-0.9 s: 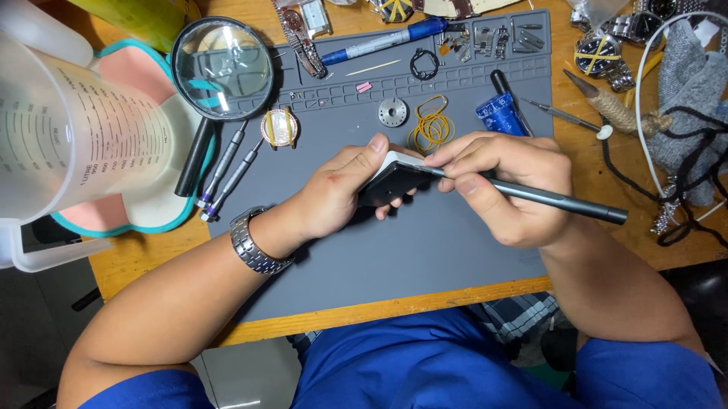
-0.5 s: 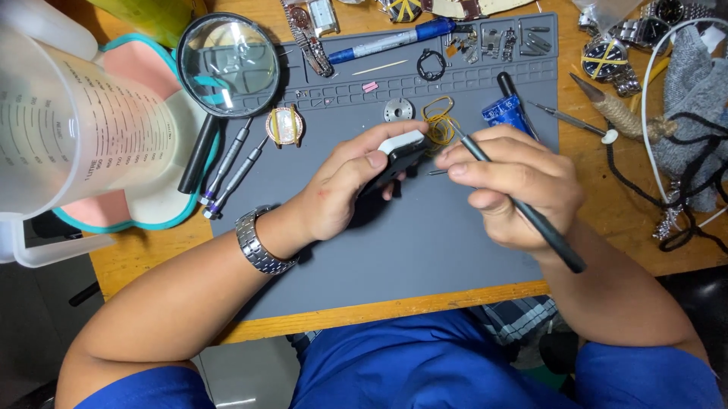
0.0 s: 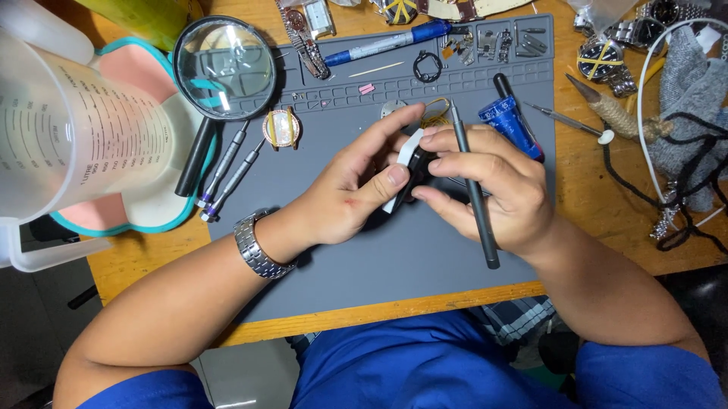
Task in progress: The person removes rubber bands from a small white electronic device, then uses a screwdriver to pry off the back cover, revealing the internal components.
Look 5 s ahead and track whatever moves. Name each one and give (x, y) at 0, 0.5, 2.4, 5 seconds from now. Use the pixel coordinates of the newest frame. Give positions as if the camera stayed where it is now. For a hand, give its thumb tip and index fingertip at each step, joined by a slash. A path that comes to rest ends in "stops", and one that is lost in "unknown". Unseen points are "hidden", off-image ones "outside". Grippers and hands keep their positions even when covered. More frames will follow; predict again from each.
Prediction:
small white electronic device: (405, 162) (407, 163) (357, 128) (358, 133)
black back cover: (416, 168) (418, 185) (401, 181) (401, 181)
left hand: (401, 168)/(416, 113) (405, 172)/(429, 133) (342, 124)/(358, 77) (344, 123)/(369, 83)
right hand: (419, 183)/(432, 164) (420, 196)/(449, 172) unknown

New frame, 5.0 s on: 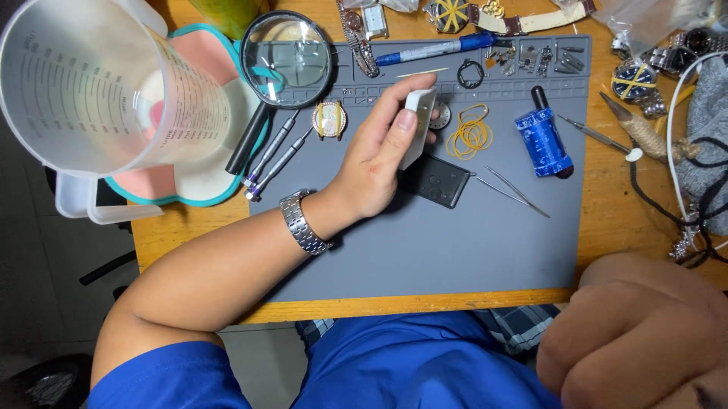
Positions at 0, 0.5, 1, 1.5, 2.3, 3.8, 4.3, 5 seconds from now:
small white electronic device: (417, 126) (412, 127) (420, 131) (427, 145) (424, 135) (426, 134) (413, 121) (429, 156)
dark gray pen-style screwdriver: hidden (603, 174) (555, 173) (659, 121) (687, 41) (651, 44) (634, 34) (635, 35)
left hand: (408, 114)/(431, 81) (397, 106)/(433, 85) (416, 119)/(438, 95) (422, 138)/(435, 114) (421, 128)/(432, 111) (422, 124)/(436, 108) (406, 111)/(424, 87) (428, 149)/(434, 143)
right hand: outside (588, 154)/(552, 130) (518, 145)/(525, 137) (708, 127)/(603, 95) (677, 20)/(636, 33) (615, 56)/(615, 30) (612, 48)/(608, 40) (609, 48)/(608, 36)

